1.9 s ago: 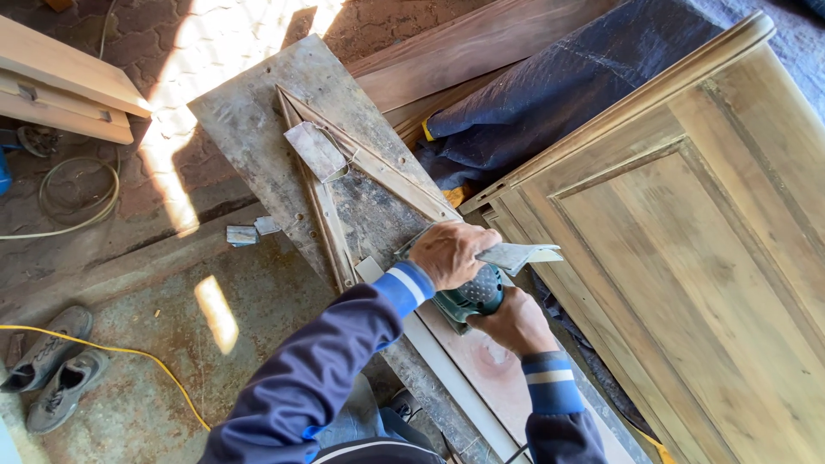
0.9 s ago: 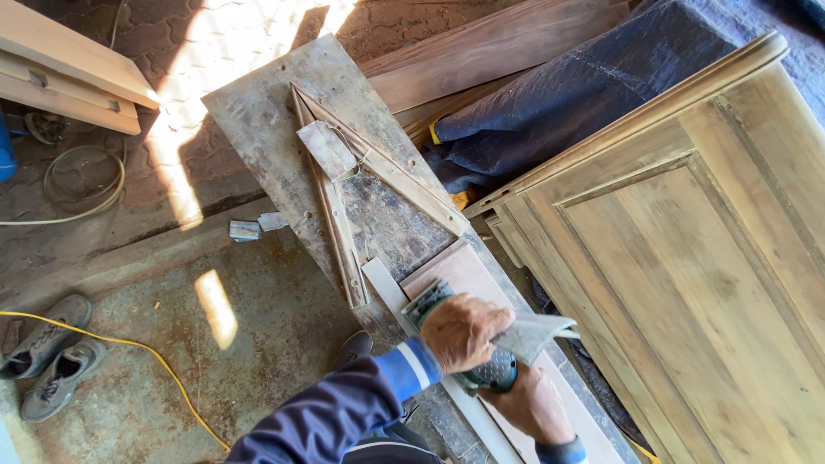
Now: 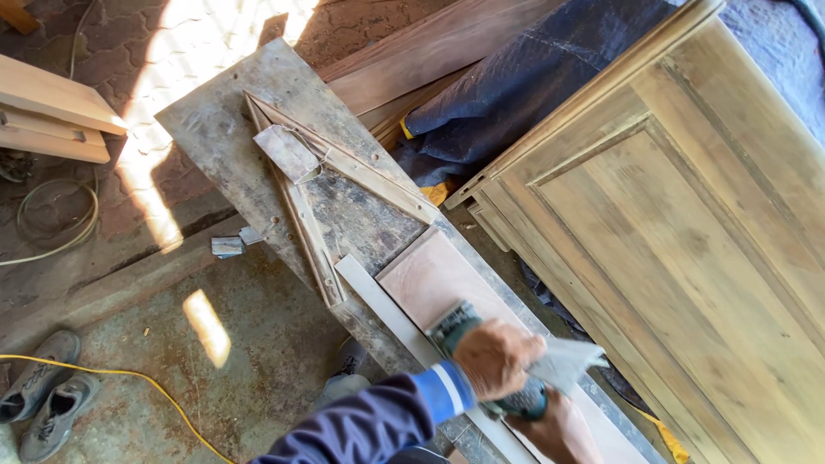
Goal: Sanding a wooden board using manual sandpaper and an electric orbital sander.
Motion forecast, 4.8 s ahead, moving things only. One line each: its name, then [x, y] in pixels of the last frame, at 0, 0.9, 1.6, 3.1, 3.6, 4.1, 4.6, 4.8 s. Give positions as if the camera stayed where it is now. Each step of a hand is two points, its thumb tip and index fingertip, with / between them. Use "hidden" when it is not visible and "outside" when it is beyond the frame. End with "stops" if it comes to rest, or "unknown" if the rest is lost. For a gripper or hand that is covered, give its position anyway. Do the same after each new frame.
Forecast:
teal electric orbital sander: [496, 378] [464, 356] [525, 375] [470, 282] [466, 308] outside outside outside
larger folded gray sandpaper: [565, 362] [520, 328] [595, 355] [519, 247] [490, 274] outside outside outside
left hand: [530, 354]/[533, 346] [484, 325]/[495, 308] [568, 345]/[566, 337] [477, 255]/[492, 233] [471, 275]/[489, 260] outside outside outside
right hand: [508, 419]/[524, 382] [469, 384]/[485, 361] [526, 410]/[541, 392] [478, 316]/[489, 298] [481, 346]/[481, 327] outside outside outside

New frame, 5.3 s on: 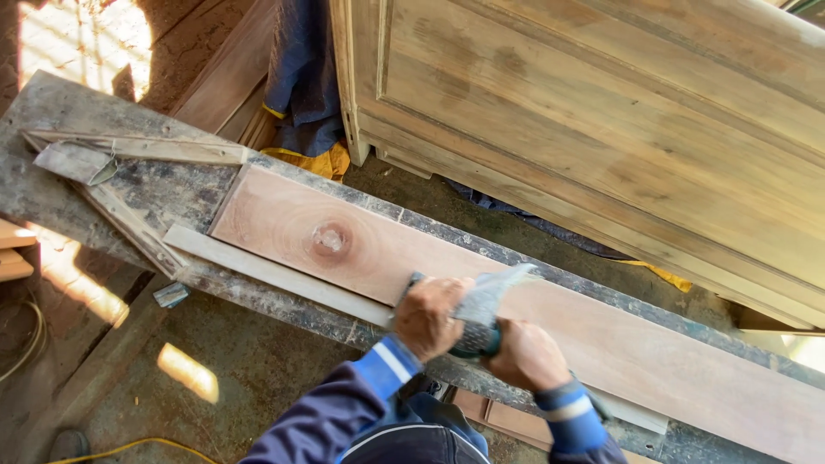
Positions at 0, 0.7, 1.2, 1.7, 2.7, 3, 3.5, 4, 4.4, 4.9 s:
teal electric orbital sander: [469, 333] [452, 310] [539, 344] [444, 319] [533, 347] [514, 342] [599, 325] [793, 392] outside outside
larger folded gray sandpaper: [490, 294] [457, 270] [628, 341] [474, 282] [628, 353] [573, 314] [460, 286] [493, 306] [512, 319] [592, 361]
left hand: [459, 299]/[462, 288] [433, 279]/[441, 262] [588, 345]/[586, 326] [450, 291]/[447, 272] [592, 357]/[590, 338] [530, 323]/[533, 303] [448, 303]/[453, 272] [472, 326]/[502, 299] [492, 337]/[524, 311] [556, 360]/[598, 350]
right hand: [485, 356]/[495, 341] [470, 336]/[471, 314] [565, 378]/[567, 347] [471, 345]/[487, 332] [561, 391]/[556, 353] [543, 380]/[552, 357] [612, 370]/[619, 358] [788, 427]/[797, 437] [815, 454]/outside outside

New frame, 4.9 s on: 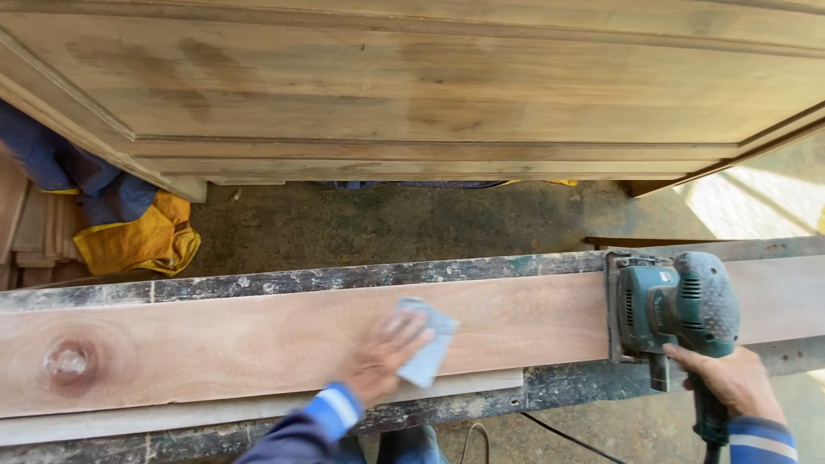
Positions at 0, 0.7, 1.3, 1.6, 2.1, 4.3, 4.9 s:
larger folded gray sandpaper: [425, 342] [367, 372] [242, 402] [227, 407] [250, 353] hidden hidden
smaller folded gray sandpaper: hidden hidden [281, 386] [314, 380] [359, 371] [557, 318] [391, 313]
left hand: [391, 354]/[428, 328] [349, 381]/[367, 372] [191, 400]/[260, 381] [192, 401]/[250, 380] [234, 370]/[246, 345] unknown
right hand: [672, 350]/[690, 362] [603, 362]/[617, 341] [273, 399]/[293, 368] [213, 427]/[258, 379] [363, 388]/[386, 370] [508, 317]/[515, 305] [369, 340]/[385, 297]

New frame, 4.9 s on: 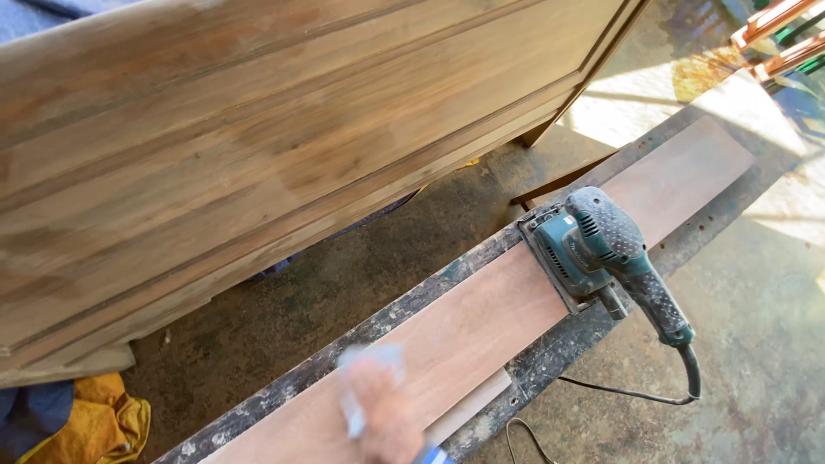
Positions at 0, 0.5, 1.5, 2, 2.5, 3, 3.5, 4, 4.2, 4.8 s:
larger folded gray sandpaper: hidden outside outside [408, 377] outside outside outside outside outside [367, 422]
smaller folded gray sandpaper: [370, 384] [358, 377] [479, 318] [536, 303] [488, 322] [465, 337] [335, 391] [345, 460] [406, 420] [529, 331]
right hand: [363, 423]/[355, 373] [347, 421]/[345, 367] [452, 340]/[462, 310] [512, 320]/[519, 294] [465, 344]/[475, 310] [427, 358]/[432, 334] [329, 423]/[317, 384] outside/[323, 455] [372, 433]/[394, 404] [501, 335]/[516, 315]

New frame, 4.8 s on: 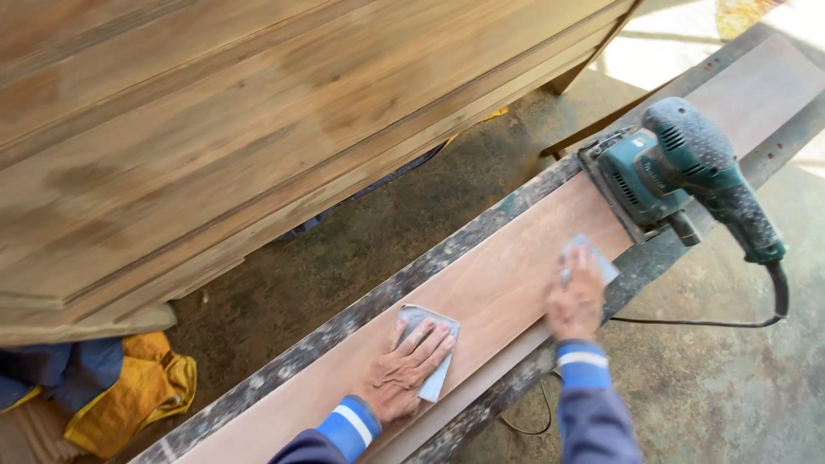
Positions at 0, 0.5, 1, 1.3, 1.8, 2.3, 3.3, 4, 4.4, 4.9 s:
larger folded gray sandpaper: [428, 349] [421, 345] [418, 343] [421, 341] [422, 339] [418, 341] [286, 462] outside stops
smaller folded gray sandpaper: [586, 262] [603, 237] [579, 193] [473, 271] [486, 297] [500, 311] [388, 343] [241, 455] [379, 386] [396, 423]
left hand: [419, 391]/[444, 339] [427, 368]/[442, 337] [424, 366]/[437, 339] [425, 364]/[439, 339] [425, 364]/[440, 336] [425, 368]/[436, 335] outside/[301, 445] outside outside outside
right hand: [557, 267]/[572, 247] [570, 254]/[582, 224] [550, 214]/[557, 182] [477, 293]/[453, 271] [485, 321]/[473, 286] [496, 331]/[484, 302] [370, 380]/[371, 332] outside/[208, 454] [355, 405]/[359, 373] [372, 443]/[373, 413]

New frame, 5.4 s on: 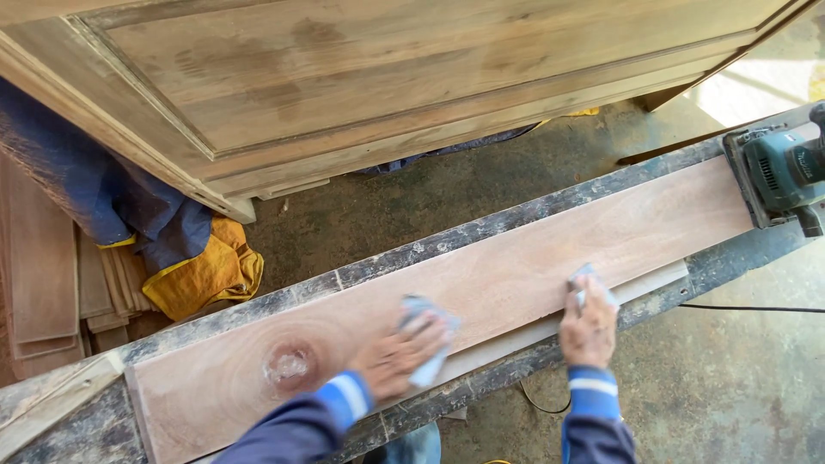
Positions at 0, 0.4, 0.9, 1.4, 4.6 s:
larger folded gray sandpaper: [427, 339] [387, 346] [183, 397] [181, 419] hidden
smaller folded gray sandpaper: [590, 287] [469, 324] [468, 284] [432, 299] [232, 417]
left hand: [416, 367]/[448, 334] [378, 372]/[402, 336] [213, 411]/[197, 373] [228, 400]/[173, 392] unknown
right hand: [574, 288]/[569, 288] [458, 358]/[453, 312] [450, 312]/[441, 292] [453, 329]/[411, 307] [271, 420]/[211, 443]

